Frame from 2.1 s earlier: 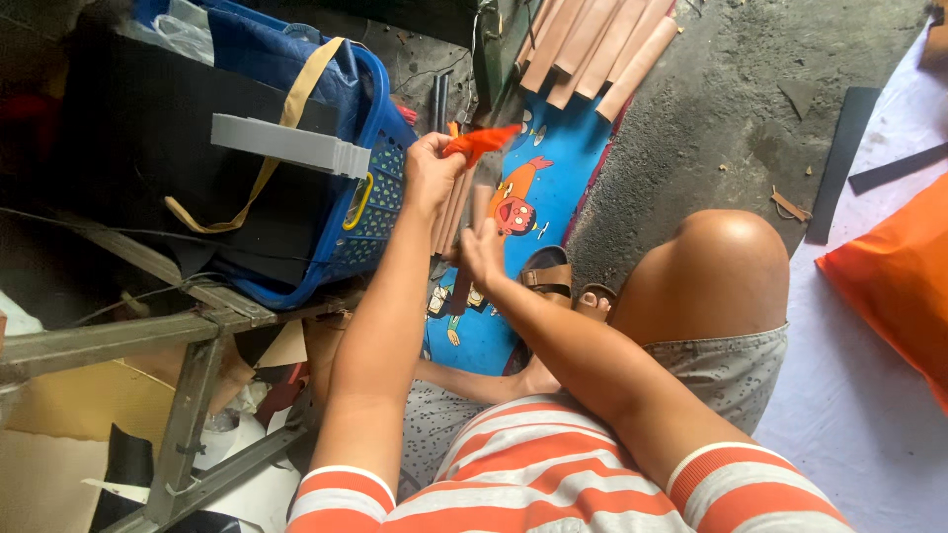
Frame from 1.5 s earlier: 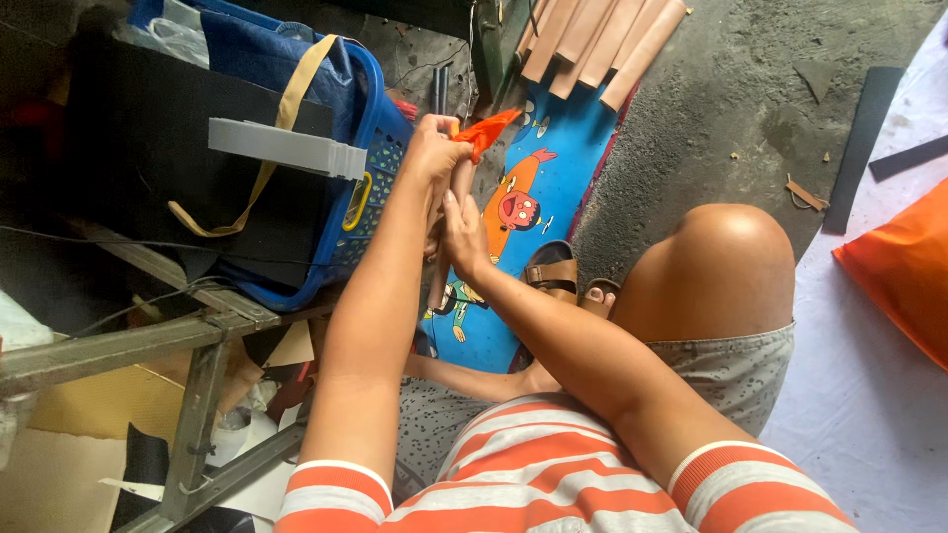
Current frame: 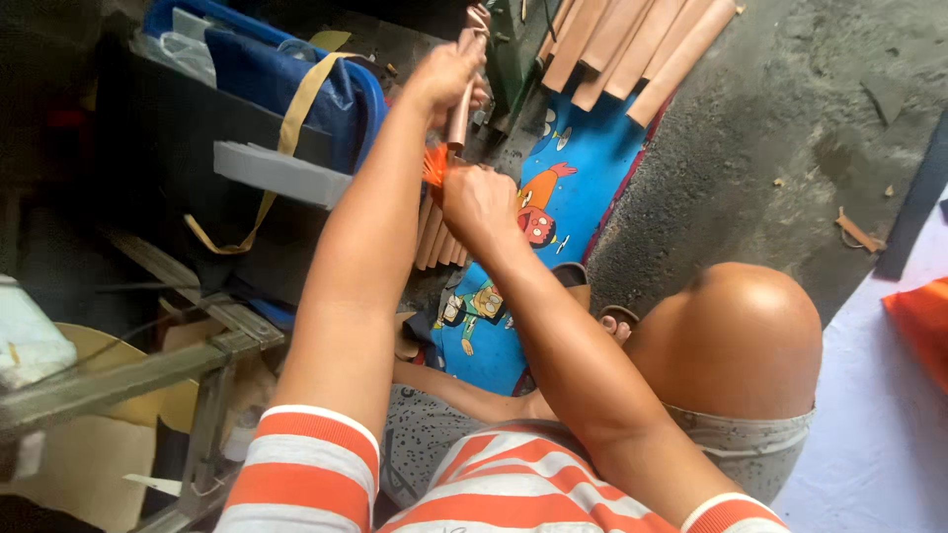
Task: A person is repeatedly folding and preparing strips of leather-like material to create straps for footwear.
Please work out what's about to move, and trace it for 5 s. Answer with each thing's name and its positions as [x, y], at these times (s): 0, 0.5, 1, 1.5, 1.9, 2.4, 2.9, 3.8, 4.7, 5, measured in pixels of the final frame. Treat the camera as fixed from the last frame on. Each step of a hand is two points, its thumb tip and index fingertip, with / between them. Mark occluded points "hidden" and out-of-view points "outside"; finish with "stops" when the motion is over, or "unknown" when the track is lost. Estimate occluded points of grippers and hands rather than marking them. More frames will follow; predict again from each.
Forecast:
tan leather strap sleeve: [465, 86] [447, 134] stops
orange fabric puller: [436, 167] [459, 232] [456, 208] [455, 234] [466, 243] [467, 237] [447, 236] [458, 233] [444, 240] [443, 243]
grey insert strip: [281, 172] [281, 172] [281, 172] [283, 183] [262, 230] [540, 244] [453, 271] hidden hidden hidden
left hand: [484, 47]/[481, 62] [442, 166]/[458, 191] [489, 202]/[469, 187] [420, 208]/[406, 200] [461, 216]/[457, 212] [470, 207]/[464, 202] [448, 212]/[437, 210] [441, 212]/[445, 210] [453, 206]/[437, 189] [453, 210]/[441, 190]
right hand: [439, 188]/[458, 197] [453, 311]/[458, 315] [458, 268]/[468, 281] [336, 214]/[319, 182] [304, 222]/[276, 215] [527, 178]/[531, 154] [432, 223]/[436, 220] [470, 203]/[476, 210] [421, 265]/[438, 262] [429, 270]/[442, 266]

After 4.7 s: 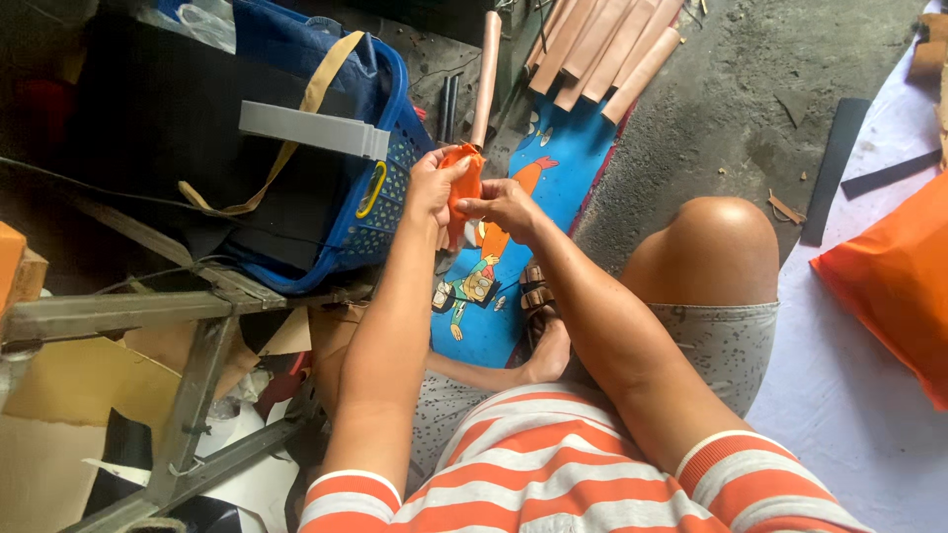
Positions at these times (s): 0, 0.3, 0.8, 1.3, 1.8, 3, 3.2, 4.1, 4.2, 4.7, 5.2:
grey insert strip: hidden hidden hidden hidden hidden hidden hidden hidden hidden [472, 251] [468, 270]
left hand: [473, 159]/[456, 147] [473, 163]/[460, 147] [473, 173]/[464, 151] [468, 174]/[461, 158] [476, 182]/[453, 180] [466, 166]/[461, 166] [467, 168]/[463, 160] [449, 162]/[459, 167] [457, 171]/[445, 165] [462, 173]/[467, 182] [473, 182]/[481, 186]
right hand: [449, 204]/[461, 205] [454, 212]/[463, 211] [447, 238]/[455, 239] [468, 197]/[477, 181] [465, 181]/[471, 179] [466, 180]/[477, 182] [473, 174]/[479, 185] [466, 182]/[466, 190] [465, 186]/[467, 191] [460, 223]/[473, 238] [457, 141]/[478, 144]

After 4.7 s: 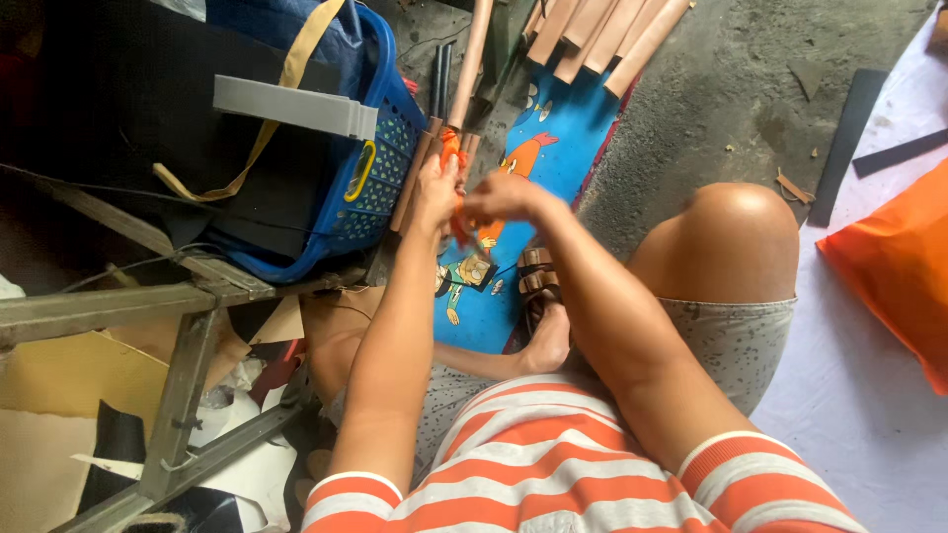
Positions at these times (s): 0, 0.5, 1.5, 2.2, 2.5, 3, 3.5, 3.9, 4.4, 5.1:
tan leather strap sleeve: [471, 62] [474, 60] [475, 85] [451, 139] [444, 151] [424, 205] [409, 229] [389, 251] [377, 274] [380, 273]
orange fabric puller: [455, 178] [460, 168] [466, 185] [452, 205] [446, 220] hidden hidden hidden [425, 177] [425, 177]
grey insert strip: [468, 237] [464, 257] [458, 248] [454, 253] hidden hidden hidden hidden hidden hidden
left hand: [457, 153]/[462, 164] [468, 164]/[477, 168] [483, 193]/[482, 190] [469, 214]/[475, 202] [468, 239]/[468, 227] [459, 265]/[468, 252] [443, 266]/[439, 241] [434, 284]/[427, 286] [435, 292]/[423, 297] [431, 286]/[425, 284]
right hand: [455, 207]/[469, 223] [451, 119]/[473, 122] [448, 138]/[474, 141] [465, 192]/[480, 174] [469, 192]/[474, 197] [464, 250]/[471, 234] [449, 268]/[456, 271] [443, 279]/[447, 283] [432, 299]/[441, 300] [429, 300]/[438, 298]

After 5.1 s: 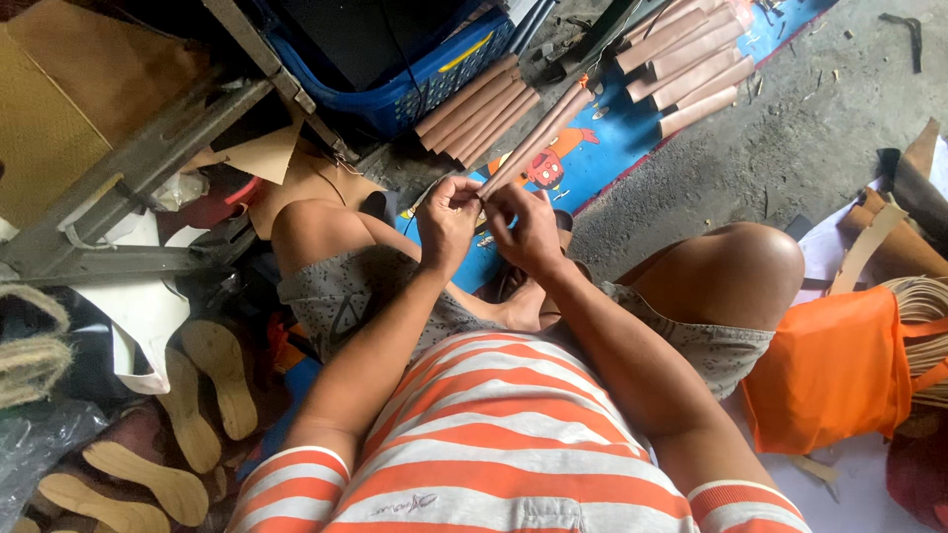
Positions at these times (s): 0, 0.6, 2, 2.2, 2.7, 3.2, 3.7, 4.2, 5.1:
tan leather strap sleeve: [535, 142] [530, 144] [513, 148] [513, 152] [407, 223] [616, 197] [671, 226] [607, 218] [608, 222]
left hand: [483, 196]/[482, 191] [477, 194]/[481, 191] [471, 193]/[471, 209] [470, 195]/[467, 212] [345, 273]/[345, 283] [513, 205]/[510, 191] [587, 199]/[576, 192] [563, 202]/[548, 206] [557, 204]/[547, 207]
right hand: [485, 207]/[493, 210] [484, 185]/[495, 203] [523, 96]/[523, 114] [535, 81]/[533, 103] [433, 170]/[447, 174] [719, 213]/[714, 201] [576, 246]/[626, 174] [668, 225]/[686, 218] [660, 245]/[675, 247]

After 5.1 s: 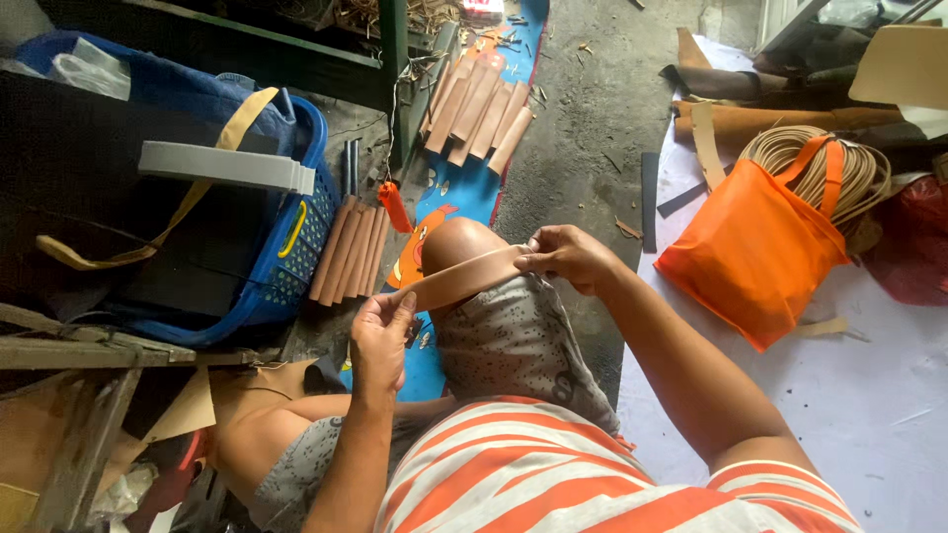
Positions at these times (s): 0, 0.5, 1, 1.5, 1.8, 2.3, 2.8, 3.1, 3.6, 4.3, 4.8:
tan leather strap sleeve: [465, 277] [457, 277] [447, 274] [444, 271] [449, 265] [442, 264] [449, 268] [449, 274] [451, 271] [451, 257] [453, 261]
left hand: [414, 292]/[412, 298] [394, 296]/[392, 301] [372, 304]/[376, 313] [364, 299]/[363, 308] [376, 290]/[378, 302] [384, 286]/[378, 287] [378, 294]/[379, 304] [391, 292]/[381, 294] [363, 300]/[362, 313] [379, 286]/[378, 296] [391, 297]/[394, 306]
right hand: [516, 265]/[531, 256] [513, 261]/[521, 254] [514, 243]/[519, 240] [521, 229]/[526, 225] [515, 234]/[520, 232] [506, 250]/[508, 243] [515, 249]/[524, 250] [515, 229]/[516, 241] [535, 230]/[534, 232] [517, 230]/[517, 227] [515, 241]/[515, 239]

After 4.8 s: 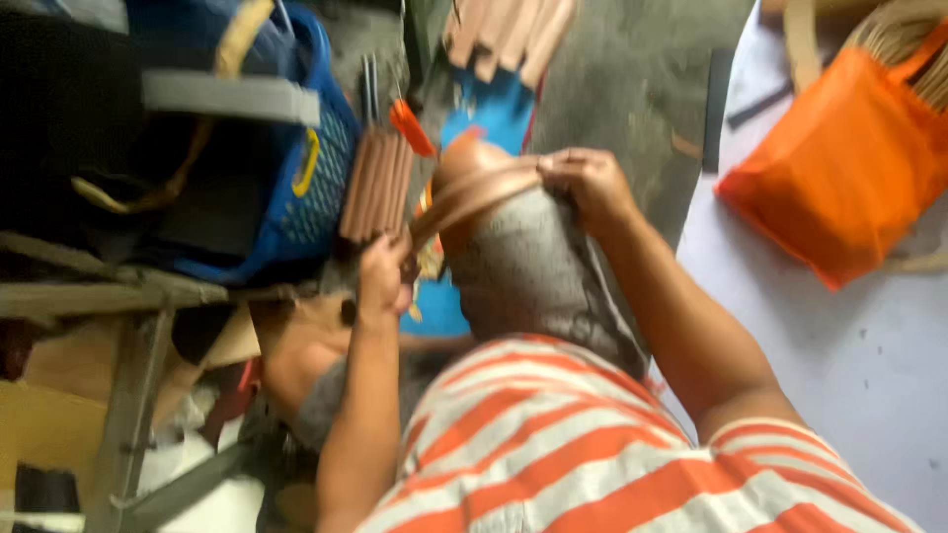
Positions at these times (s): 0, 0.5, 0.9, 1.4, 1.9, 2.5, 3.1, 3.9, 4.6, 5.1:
tan leather strap sleeve: [474, 192] [467, 202] [485, 203] [487, 202] [486, 207] [485, 187] [484, 199] [398, 204] [493, 1] outside
left hand: [411, 232]/[415, 242] [387, 234]/[386, 217] [426, 228]/[409, 212] [440, 224]/[430, 209] [463, 197]/[471, 197] [486, 192]/[476, 153] [453, 193]/[418, 170] [349, 166]/[363, 173] [422, 236]/[428, 245] [392, 216]/[381, 210]
right hand: [543, 168]/[544, 165] [530, 184]/[523, 177] [547, 184]/[544, 186] [539, 195]/[537, 172] [487, 204]/[492, 193] [491, 201]/[486, 146] [517, 189]/[510, 142] [462, 256]/[475, 267] outside [507, 14]/[511, 1]

